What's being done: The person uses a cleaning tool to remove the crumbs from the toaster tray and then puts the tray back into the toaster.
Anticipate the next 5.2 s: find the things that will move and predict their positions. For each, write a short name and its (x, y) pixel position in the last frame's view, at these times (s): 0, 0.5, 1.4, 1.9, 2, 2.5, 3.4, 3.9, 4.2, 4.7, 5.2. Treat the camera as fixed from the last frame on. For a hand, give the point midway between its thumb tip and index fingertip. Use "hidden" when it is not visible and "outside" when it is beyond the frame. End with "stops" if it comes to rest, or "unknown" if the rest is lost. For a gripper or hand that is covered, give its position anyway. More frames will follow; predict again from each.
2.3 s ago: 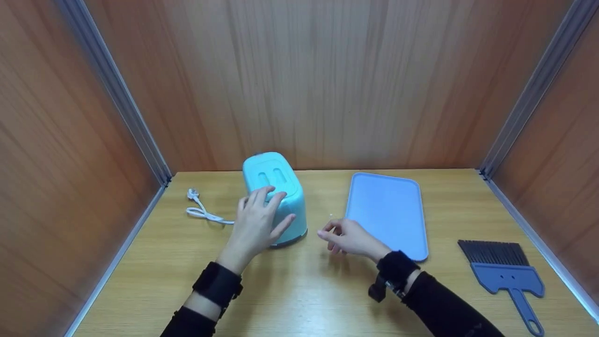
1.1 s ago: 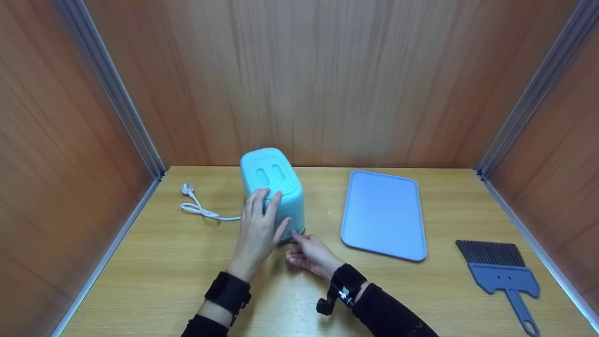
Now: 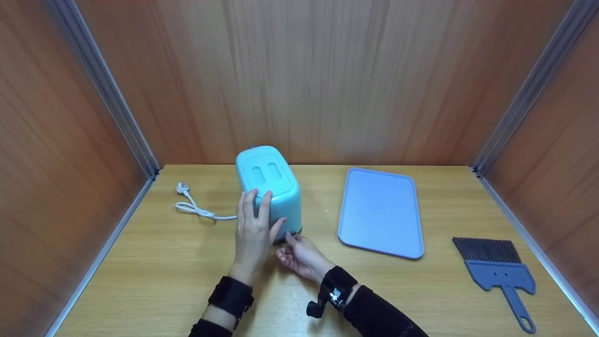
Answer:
metal toaster crumb tray: hidden hidden (281, 241) (281, 242) (281, 244) (282, 246) (283, 246) (283, 247) (284, 247) (285, 250) (287, 253)
right hand: (280, 236) (281, 237) (280, 236) (279, 238) (280, 238) (280, 241) (279, 241) (278, 241) (278, 241) (280, 246) (283, 252)

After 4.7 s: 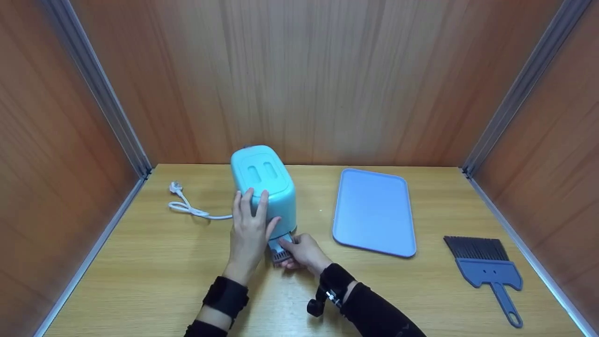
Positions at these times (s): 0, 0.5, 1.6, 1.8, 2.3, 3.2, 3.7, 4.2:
metal toaster crumb tray: (280, 249) (282, 252) (289, 260) (290, 261) (294, 265) (311, 262) (329, 246) (344, 230)
left hand: (269, 206) (270, 205) (269, 205) (270, 205) (269, 205) (270, 205) (276, 204) (311, 217)
right hand: (275, 245) (279, 251) (290, 270) (293, 273) (298, 278) (315, 276) (331, 258) (343, 244)

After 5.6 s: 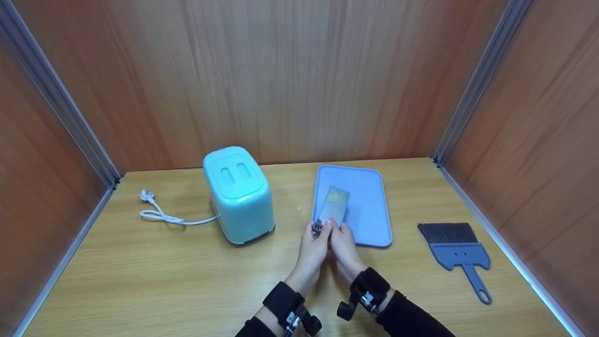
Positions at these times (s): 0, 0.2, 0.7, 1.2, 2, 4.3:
left hand: (324, 221) (321, 220) (319, 220) (311, 217) (301, 212) (304, 214)
right hand: (326, 220) (325, 220) (324, 218) (331, 226) (396, 230) (472, 274)

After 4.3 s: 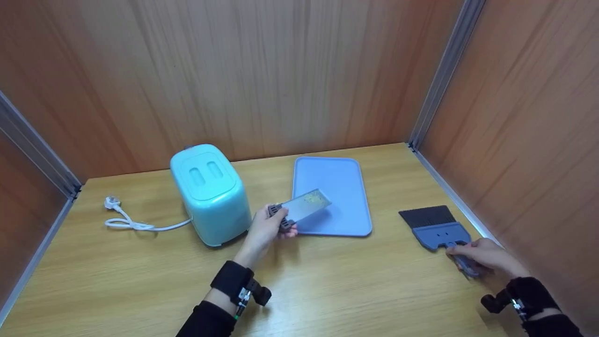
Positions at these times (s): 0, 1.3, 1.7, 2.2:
blue hand brush: (440, 235) (430, 215) (399, 207) hidden
right hand: (450, 255) (441, 230) (410, 221) unknown

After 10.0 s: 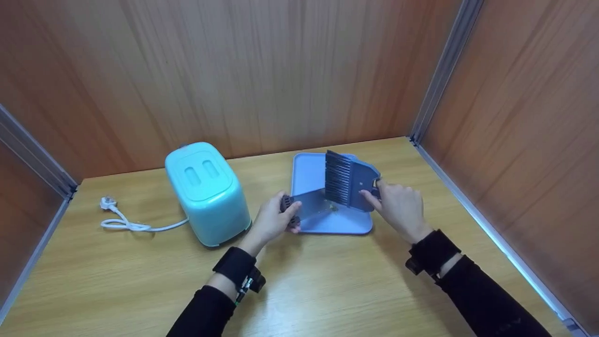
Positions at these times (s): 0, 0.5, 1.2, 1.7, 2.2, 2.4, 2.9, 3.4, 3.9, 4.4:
metal toaster crumb tray: (309, 203) (310, 202) (312, 200) (311, 198) (309, 193) (310, 191) (311, 190) (312, 191) (311, 192) (306, 201)
blue hand brush: (357, 183) (361, 183) (365, 183) (368, 185) (349, 221) (343, 230) (337, 232) (350, 221) (358, 207) (350, 184)
right hand: (368, 195) (373, 194) (376, 196) (380, 198) (366, 225) (360, 233) (353, 236) (365, 227) (373, 213) (360, 201)

